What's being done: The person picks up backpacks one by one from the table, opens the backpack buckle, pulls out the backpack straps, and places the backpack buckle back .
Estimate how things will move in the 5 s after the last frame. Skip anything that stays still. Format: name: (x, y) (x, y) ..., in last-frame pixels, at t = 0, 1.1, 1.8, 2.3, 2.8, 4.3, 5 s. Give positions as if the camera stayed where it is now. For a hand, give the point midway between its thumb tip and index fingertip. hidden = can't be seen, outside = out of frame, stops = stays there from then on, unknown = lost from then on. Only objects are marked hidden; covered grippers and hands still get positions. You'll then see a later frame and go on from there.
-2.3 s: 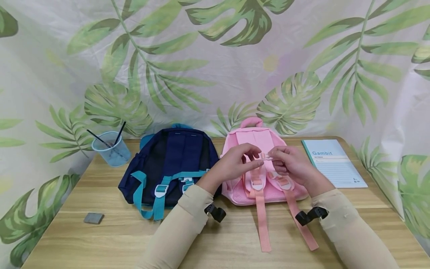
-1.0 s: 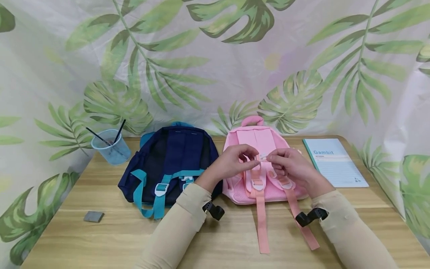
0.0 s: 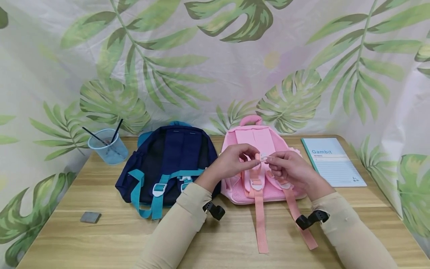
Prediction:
left hand: (251, 159) (252, 168) (251, 170) (251, 171) (253, 157) (251, 158) (253, 165)

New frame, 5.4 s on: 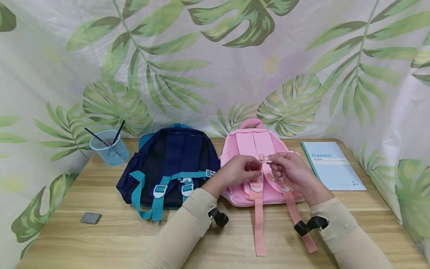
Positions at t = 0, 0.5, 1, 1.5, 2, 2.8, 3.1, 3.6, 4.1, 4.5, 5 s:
left hand: (253, 170) (253, 172) (252, 173) (255, 157) (253, 156) (254, 158) (253, 157) (252, 158) (253, 158) (255, 159) (251, 173)

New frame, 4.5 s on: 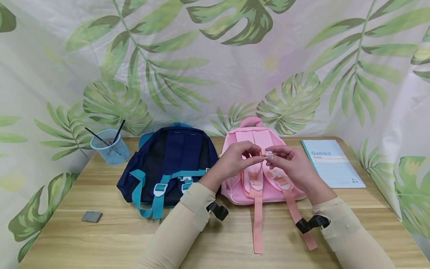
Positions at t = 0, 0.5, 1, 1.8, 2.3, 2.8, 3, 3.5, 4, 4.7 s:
left hand: (254, 157) (251, 171) stops
right hand: (258, 154) (258, 155) (259, 154) (263, 150) (267, 150) (279, 153) (285, 156) (291, 164) (291, 167) (289, 172)

